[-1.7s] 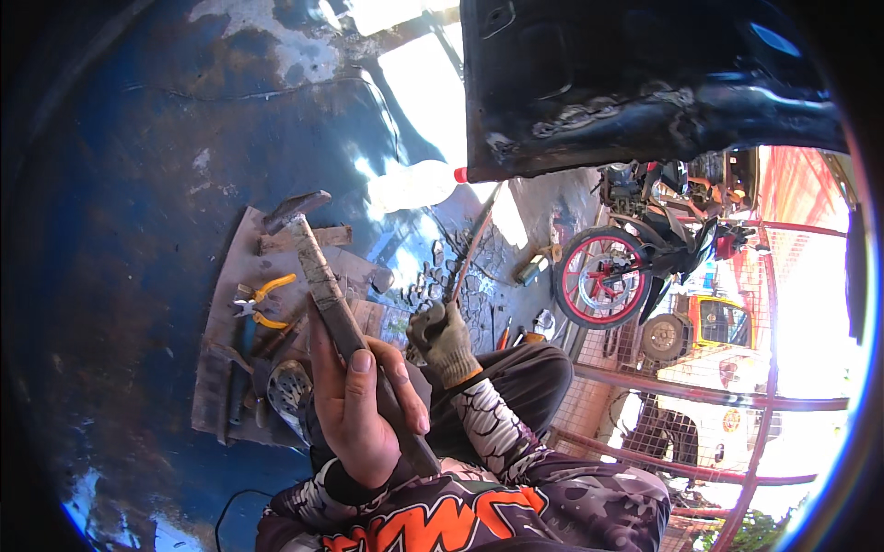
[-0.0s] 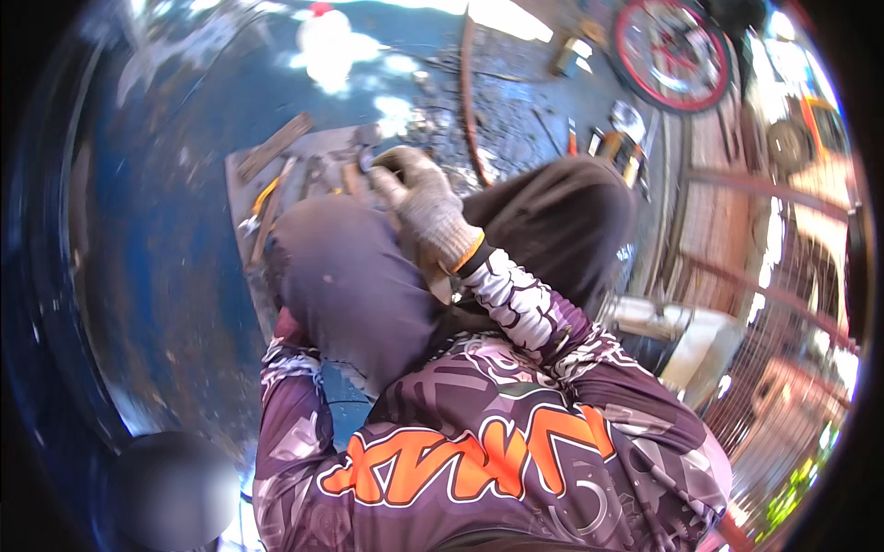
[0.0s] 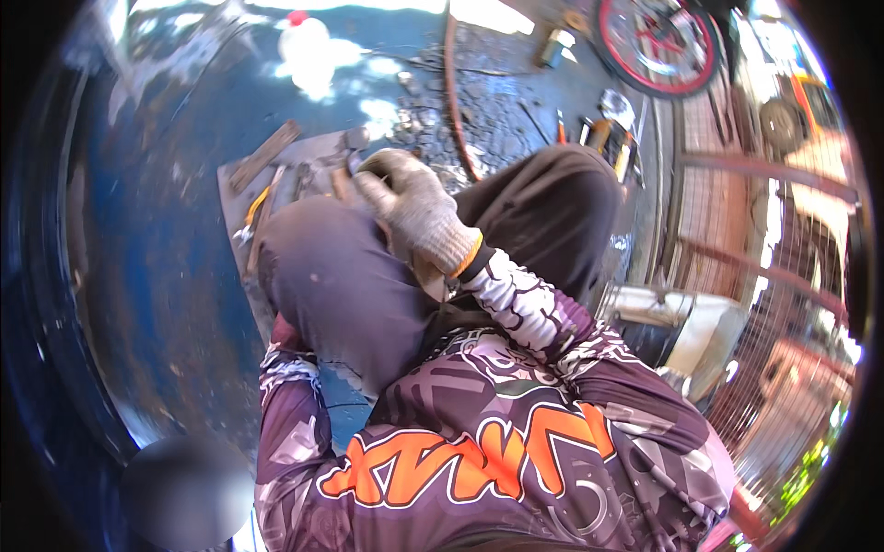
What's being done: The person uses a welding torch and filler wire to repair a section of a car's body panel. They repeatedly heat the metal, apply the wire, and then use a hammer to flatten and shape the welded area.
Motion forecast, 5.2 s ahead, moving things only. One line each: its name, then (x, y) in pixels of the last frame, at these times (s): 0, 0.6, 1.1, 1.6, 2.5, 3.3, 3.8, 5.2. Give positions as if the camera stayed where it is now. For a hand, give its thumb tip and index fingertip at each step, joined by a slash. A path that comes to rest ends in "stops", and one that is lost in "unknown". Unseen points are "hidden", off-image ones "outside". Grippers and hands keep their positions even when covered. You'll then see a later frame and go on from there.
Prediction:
brass welding torch with hose: hidden hidden hidden (605, 161) (737, 91) (595, 63) (628, 81) (460, 117)
yellow lighter: hidden hidden hidden hidden (292, 137) hidden hidden (310, 126)
left hand: (316, 201)/(307, 199) (324, 224)/(315, 223) (323, 249)/(315, 248) (239, 251)/(234, 252) (308, 136)/(304, 123) unknown
right hand: (362, 177)/(364, 172) (355, 366)/(339, 343) (458, 241)/(452, 217) (588, 180)/(596, 185) (715, 99)/(691, 81) (541, 114)/(535, 109) (586, 119)/(575, 113) (438, 235)/(443, 201)

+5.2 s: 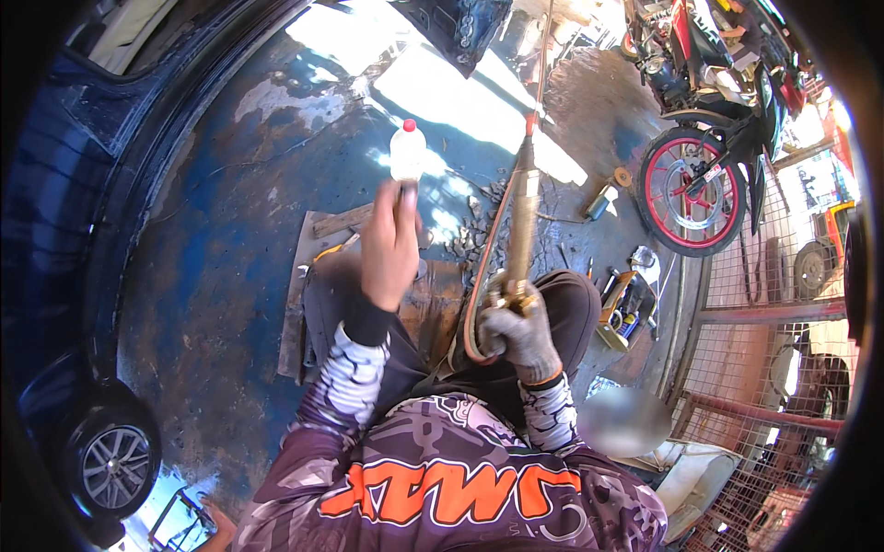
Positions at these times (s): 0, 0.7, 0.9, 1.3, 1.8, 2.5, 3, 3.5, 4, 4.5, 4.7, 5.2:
brass welding torch with hose: (524, 221) (456, 242) (456, 245) (481, 237) (485, 193) (503, 208) (513, 209) (486, 208) (495, 212) (501, 218) (493, 217) (487, 223)
yellow lighter: (407, 189) (372, 117) (363, 131) (301, 259) (333, 287) hidden hidden (315, 264) (315, 264) hidden hidden hidden
coil of filler wire: hidden hidden hidden hidden hidden (305, 231) (360, 245) (356, 226) stops
left hand: (412, 195)/(411, 188) (381, 96)/(384, 119) (376, 112)/(382, 129) (301, 263)/(301, 268) (348, 290)/(339, 286) (302, 236)/(313, 231) (357, 241)/(390, 215) (364, 239)/(372, 207) stops
right hand: (480, 314)/(491, 290) (441, 344)/(453, 323) (440, 344)/(453, 323) (464, 324)/(474, 304) (474, 298)/(491, 277) (474, 322)/(487, 288) (481, 316)/(497, 294) (455, 310)/(471, 289) (461, 316)/(481, 292) (472, 328)/(488, 299) (468, 323)/(485, 297) (465, 329)/(480, 301)

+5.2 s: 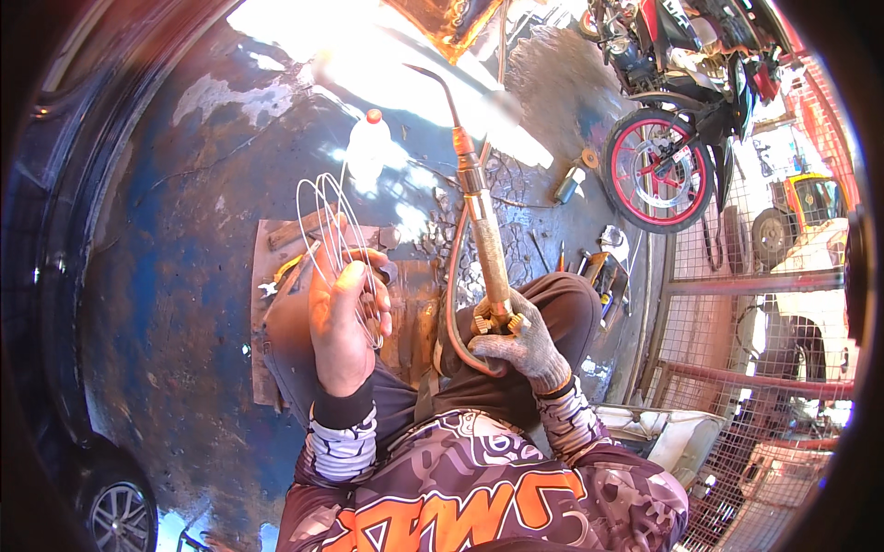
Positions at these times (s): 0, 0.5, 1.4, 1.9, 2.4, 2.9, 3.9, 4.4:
brass welding torch with hose: (483, 228) (491, 239) (620, 331) (559, 307) (586, 345) (570, 368) hidden hidden
coil of filler wire: (340, 255) (346, 236) (376, 194) (397, 213) (418, 214) (430, 250) (350, 270) (331, 275)
left hand: (356, 266)/(346, 223) (340, 226)/(357, 193) (382, 201)/(389, 167) (394, 232)/(392, 185) (414, 230)/(414, 187) (440, 251)/(438, 204) (308, 260)/(290, 234) (338, 303)/(319, 272)
right hand: (472, 349)/(482, 315) (478, 346)/(502, 290) (600, 359)/(599, 349) (560, 333)/(553, 327) (577, 371)/(572, 367) (564, 385)/(557, 381) (543, 361)/(536, 356) (620, 346)/(624, 344)

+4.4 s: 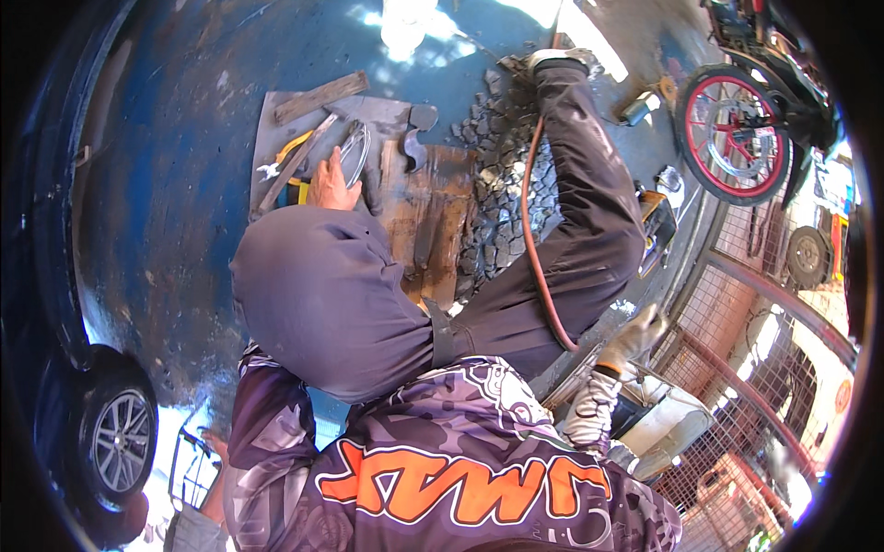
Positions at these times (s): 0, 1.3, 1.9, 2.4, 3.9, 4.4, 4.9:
wooden-handled body hammer: (297, 163) (297, 163) (324, 127) (236, 64) (237, 45) (180, 19) outside
coil of filler wire: (352, 155) (287, 221) stops
wooden-handled chisel: hidden (393, 167) (521, 8) outside outside outside outside
left hand: (356, 188)/(338, 151) (305, 208)/(284, 191) (327, 158)/(322, 153) (256, 114)/(267, 99) (255, 86)/(268, 71) (238, 39)/(251, 11) outside/(368, 8)
right hand: (657, 306)/(660, 305) (392, 186)/(398, 187) (502, 37)/(482, 49) outside outside outside unknown

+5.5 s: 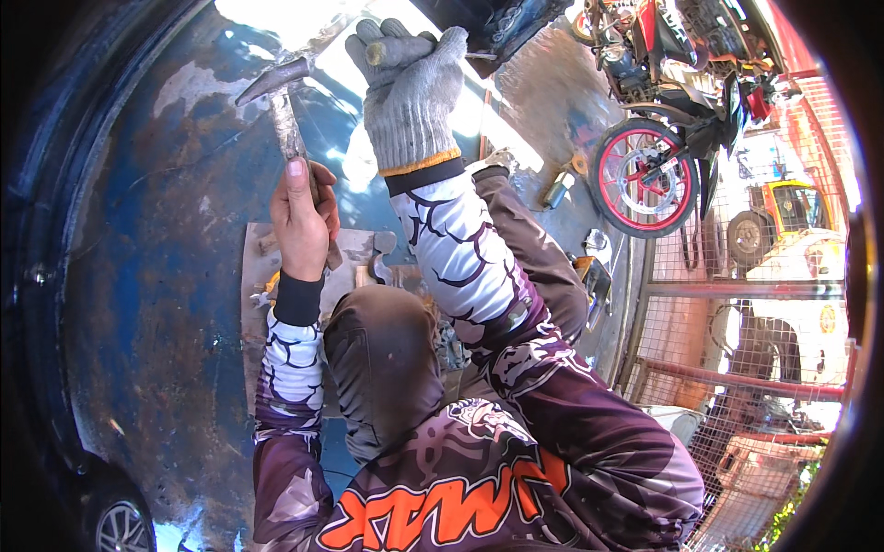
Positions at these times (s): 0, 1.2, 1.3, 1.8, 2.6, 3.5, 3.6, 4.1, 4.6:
wooden-handled body hammer: (289, 135) (280, 278) (280, 287) (266, 334) hidden hidden hidden (270, 356) (270, 356)
brass welding torch with hose: hidden hidden hidden hidden hidden (525, 346) (532, 345) (677, 321) (500, 289)
yellow lighter: hidden hidden hidden (294, 320) hidden (275, 297) (278, 295) (443, 289) (418, 227)
wooden-handled chisel: (418, 51) (423, 202) (415, 222) (360, 291) hidden hidden hidden hidden hidden
left hand: (292, 163)/(329, 186) (288, 285)/(294, 294) (292, 300)/(291, 309) (278, 351)/(263, 348) (285, 296)/(267, 290) (258, 271)/(262, 243) (266, 274)/(259, 245) (443, 298)/(443, 253) (399, 237)/(414, 219)
right hand: (466, 39)/(390, 26) (405, 224)/(398, 224) (397, 250)/(397, 242) (373, 313)/(379, 301) (572, 378)/(566, 379) (536, 348)/(531, 338) (540, 343)/(528, 330) (649, 344)/(649, 318) (471, 402)/(479, 364)

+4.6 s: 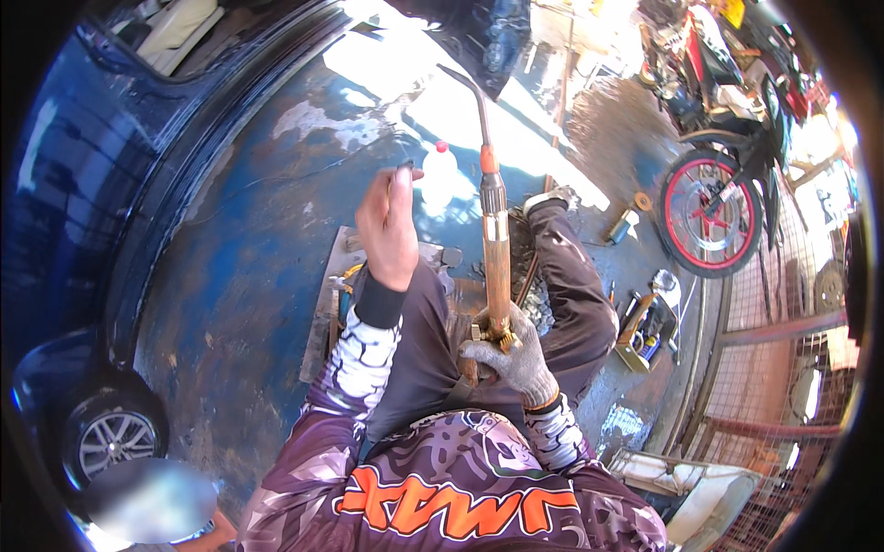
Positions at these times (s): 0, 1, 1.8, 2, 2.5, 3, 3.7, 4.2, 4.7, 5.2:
brass welding torch with hose: (496, 248) (466, 267) (477, 250) (467, 243) (474, 237) (489, 243) (572, 233) (574, 225) (578, 225) (583, 225)
yellow lighter: (406, 168) (355, 151) (352, 302) (365, 339) (351, 328) (351, 328) hidden hidden hidden hidden
thin rusty metal tool: (387, 281) (387, 281) (387, 281) (387, 281) (387, 281) (402, 272) (465, 105) (470, 102) (482, 103) (490, 104)
left hand: (393, 172)/(416, 175) (343, 149)/(366, 159) (357, 303)/(351, 305) (372, 342)/(363, 340) (394, 310)/(386, 306) (411, 272)/(406, 275) (468, 110)/(461, 104) (476, 105)/(466, 98) (488, 108)/(481, 102) (494, 112)/(477, 107)
right hand: (462, 350)/(478, 320) (448, 365)/(460, 333) (450, 361)/(466, 332) (442, 356)/(461, 324) (441, 358)/(464, 325) (455, 356)/(474, 325) (509, 335)/(533, 308) (513, 324)/(536, 299) (515, 319)/(538, 294) (519, 318)/(543, 294)

